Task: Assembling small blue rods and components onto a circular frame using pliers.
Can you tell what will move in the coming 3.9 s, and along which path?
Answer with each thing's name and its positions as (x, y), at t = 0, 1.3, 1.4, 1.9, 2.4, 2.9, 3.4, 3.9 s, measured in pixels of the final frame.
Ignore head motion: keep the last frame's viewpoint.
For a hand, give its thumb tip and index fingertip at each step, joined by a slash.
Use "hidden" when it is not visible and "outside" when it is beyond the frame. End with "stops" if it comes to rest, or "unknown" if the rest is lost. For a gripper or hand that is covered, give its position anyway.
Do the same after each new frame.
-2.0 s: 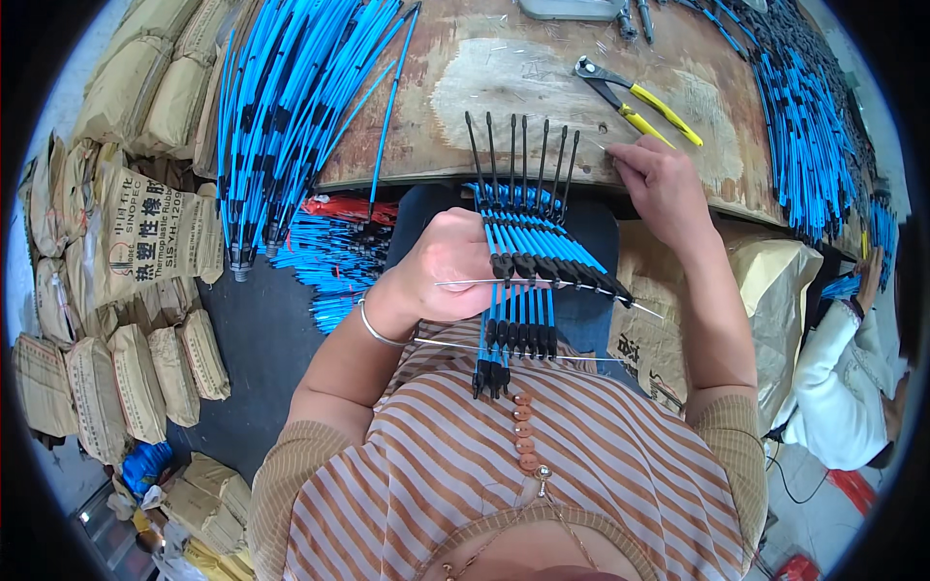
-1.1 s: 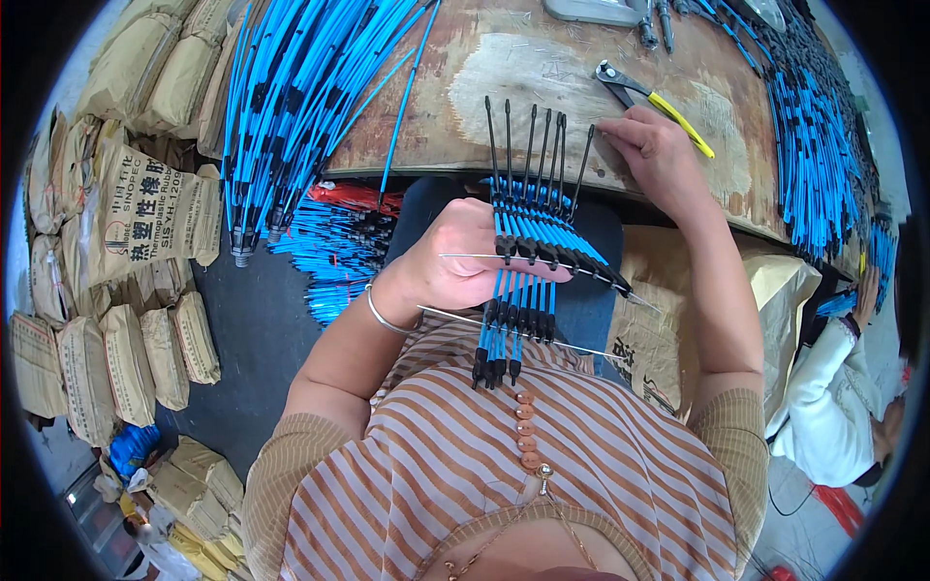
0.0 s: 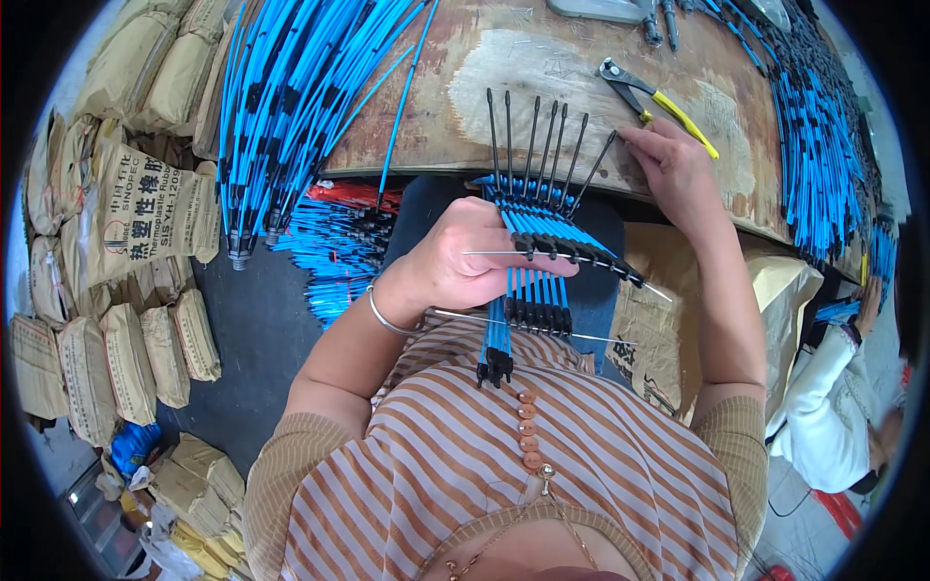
bundle of blue and black umbrella ribs: (541, 229) (526, 216) (528, 215) (528, 210) (526, 207) (528, 211) (527, 203) (525, 200)
thin metal wire: (615, 132) (577, 107) (576, 108) (562, 99) hidden hidden hidden hidden
left hand: (538, 274)/(564, 272) (538, 278)/(561, 268) (538, 276)/(560, 267) (537, 267)/(551, 252) (538, 263)/(550, 250) (530, 268)/(545, 255) (538, 260)/(553, 249) (539, 255)/(548, 247)
right hand: (636, 147)/(627, 135) (601, 113)/(590, 105) (601, 115)/(591, 106) (587, 106)/(577, 97) (579, 103)/(546, 88) (594, 111)/(571, 107) (590, 103)/(568, 102) (578, 98)/(555, 97)

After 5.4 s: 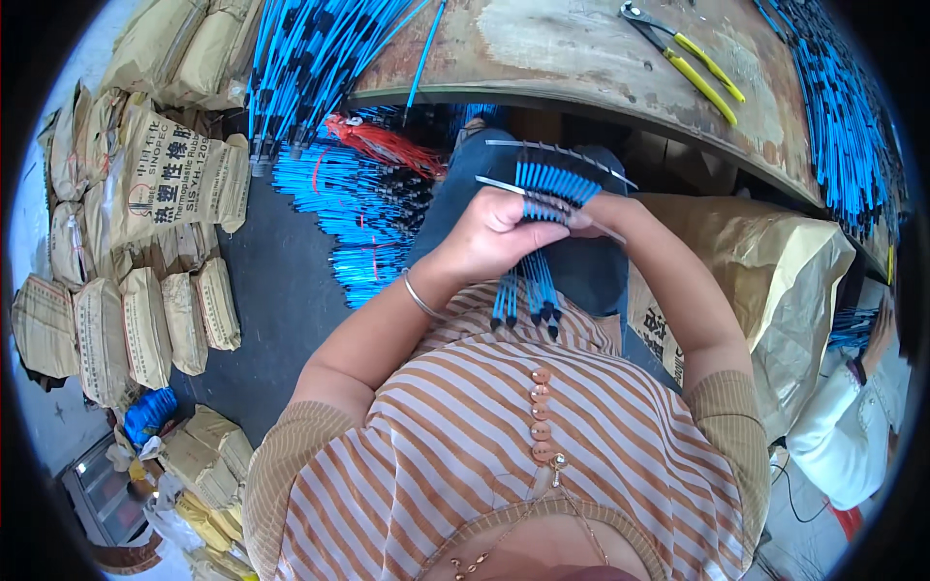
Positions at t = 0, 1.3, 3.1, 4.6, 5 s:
bundle of blue and black umbrella ribs: (546, 211) (546, 173) (573, 169) (560, 160) (549, 154)
left hand: (559, 241)/(575, 228) (542, 154)/(544, 111) outside (498, 57)/(515, 26) (501, 71)/(515, 41)
right hand: (562, 228)/(530, 209) (521, 180)/(554, 149) (553, 160)/(570, 148) (545, 158)/(557, 141) (532, 156)/(552, 133)

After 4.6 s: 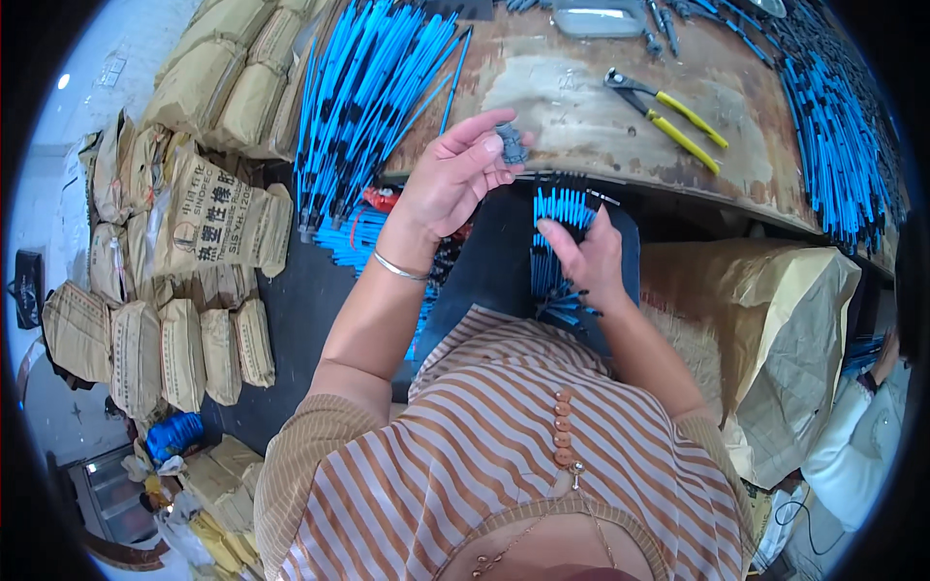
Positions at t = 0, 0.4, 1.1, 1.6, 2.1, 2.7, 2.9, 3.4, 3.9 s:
bundle of blue and black umbrella ribs: (558, 229) (548, 225) (539, 217) (535, 217) (527, 218) (518, 230) (512, 233) (517, 242) (524, 227)
gray plastic notched hub: (510, 144) (508, 159) (498, 158) (499, 163) (492, 165) (484, 172) (480, 182) (499, 189) (511, 161)
left hand: (496, 146)/(510, 114) (498, 159)/(510, 129) (512, 188)/(498, 137) (504, 194)/(495, 146) (499, 197)/(492, 151) (482, 201)/(486, 159) (476, 212)/(481, 168) (491, 209)/(502, 161) (490, 228)/(470, 175)
right hand: (545, 228)/(555, 212) (533, 227)/(550, 205) (525, 220)/(545, 201) (522, 220)/(539, 200) (514, 216)/(533, 202) (513, 208)/(520, 213) (513, 214)/(513, 225) (521, 219)/(514, 230) (529, 207)/(522, 219)

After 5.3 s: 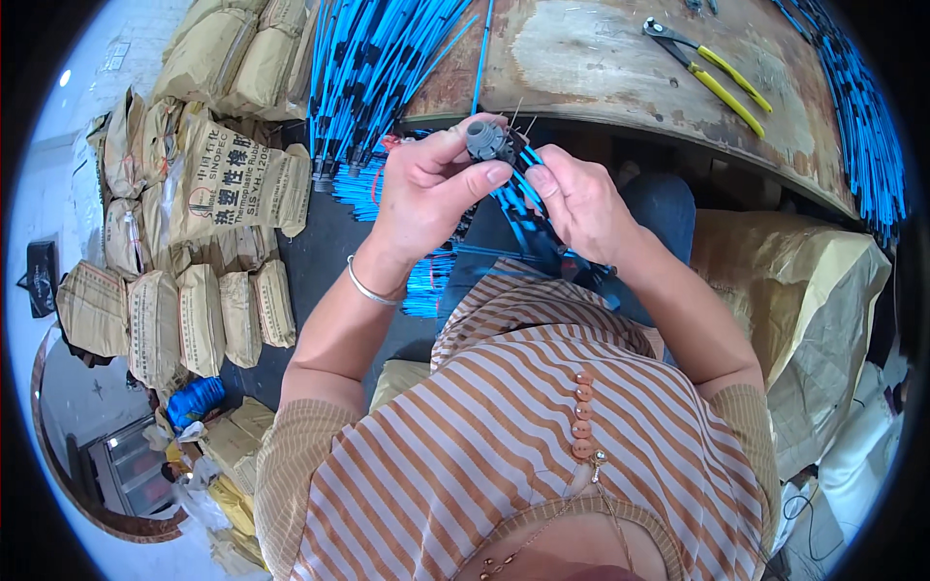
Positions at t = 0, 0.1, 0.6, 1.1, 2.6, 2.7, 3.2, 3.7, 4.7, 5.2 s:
bundle of blue and black umbrella ribs: (523, 200) (522, 203) (514, 218) (530, 229) (569, 240) (572, 243) (562, 243) (569, 258) (569, 254) (572, 266)
yellow-handled pliers: (697, 64) (697, 64) (697, 64) (697, 64) (717, 16) (789, 108) (664, 181) (669, 240) (661, 251) (665, 276)
gray plastic notched hub: (485, 141) (485, 145) (475, 151) (484, 168) (563, 172) (570, 167) (563, 170) (582, 196) (583, 191) (589, 211)
left hand: (497, 168)/(508, 133) (498, 166)/(506, 131) (507, 175)/(504, 141) (514, 198)/(518, 157) (591, 195)/(593, 177) (595, 201)/(599, 177) (604, 223)/(599, 179) (612, 263)/(611, 208) (613, 258)/(624, 204) (613, 270)/(628, 224)
right hand: (524, 178)/(540, 184) (525, 178)/(541, 183) (516, 189)/(520, 186) (532, 196)/(532, 196) (710, 47)/(716, 30) (815, 80)/(789, 51) (687, 176)/(661, 143) (701, 278)/(673, 226) (698, 305)/(674, 247) (713, 350)/(662, 305)

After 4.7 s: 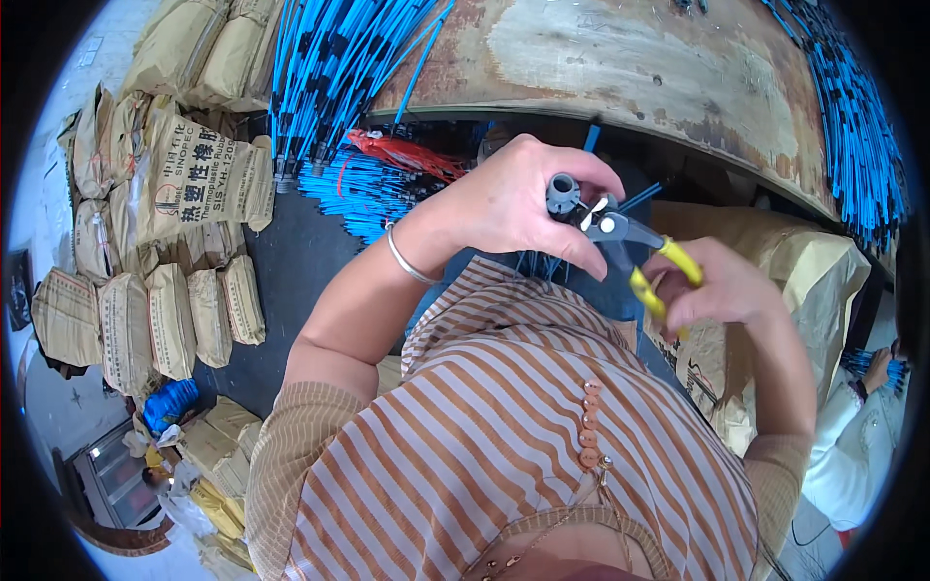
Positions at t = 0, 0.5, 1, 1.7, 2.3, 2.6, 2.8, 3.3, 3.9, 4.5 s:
bundle of blue and black umbrella ribs: (546, 259) (549, 271) (551, 260) (545, 240) (531, 218) (526, 232) (536, 244) (535, 243) (538, 263) (558, 277)
yellow-handled pliers: (639, 254) (644, 279) (651, 236) (631, 220) (597, 159) (693, 236) (646, 210) (626, 210) (629, 265) (641, 295)
gray plastic notched hub: (562, 193) (568, 214) (568, 189) (549, 163) (520, 156) (507, 156) (522, 167) (532, 167) (540, 203) (564, 212)
left hand: (593, 263)/(606, 208) (592, 276)/(609, 229) (598, 248)/(598, 210) (594, 223)/(588, 190) (511, 152)/(520, 112) (553, 206)/(558, 157) (567, 218)/(566, 173) (568, 227)/(573, 172) (559, 265)/(575, 218) (575, 283)/(599, 238)
right hand: (676, 308)/(653, 249) (691, 354)/(639, 307) (692, 277)/(668, 209) (672, 284)/(668, 278) (558, 227)/(568, 189) (624, 266)/(646, 191) (661, 225)/(659, 183) (662, 246)/(637, 196) (670, 316)/(644, 248) (680, 382)/(620, 335)

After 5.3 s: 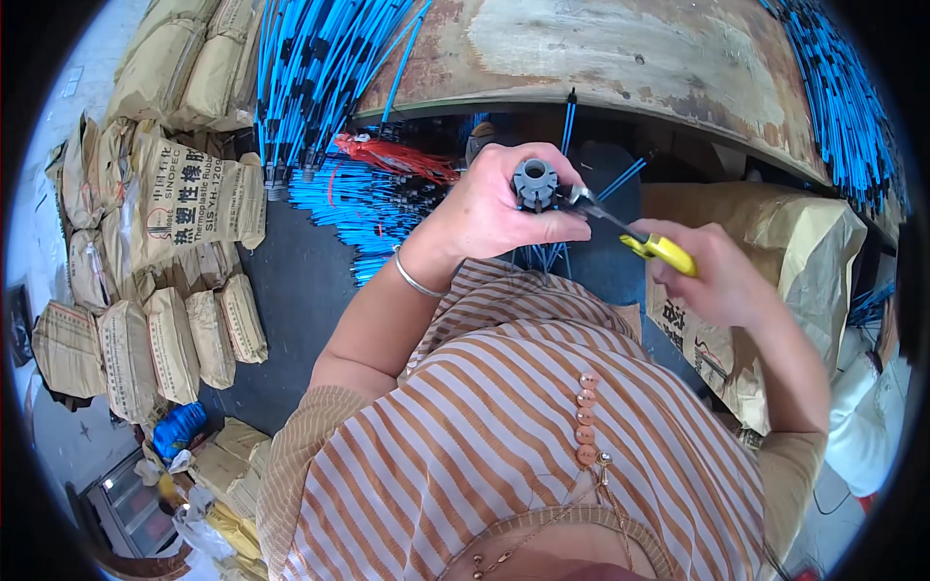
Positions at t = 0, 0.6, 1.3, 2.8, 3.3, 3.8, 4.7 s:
bundle of blue and black umbrella ribs: (541, 253) (538, 192) (587, 193) (543, 197) (555, 217) (554, 212) (563, 211)
yellow-handled pliers: (634, 235) (696, 79) (687, 60) stops
gray plastic notched hub: (535, 182) (535, 116) (358, 48) hidden hidden hidden hidden
thin metal wire: hidden hidden hidden hidden (556, 194) (559, 184) (578, 178)
left hand: (579, 234)/(573, 198) (566, 206)/(559, 125) (421, 43)/(483, 39) (543, 220)/(543, 199) (543, 240)/(561, 219) (538, 232)/(548, 211) (553, 220)/(564, 189)
right hand: (667, 279)/(638, 234) (704, 126)/(713, 103) (728, 228)/(760, 173) (558, 236)/(556, 185) (562, 256)/(556, 224) (554, 243)/(555, 222) (555, 229)/(560, 201)

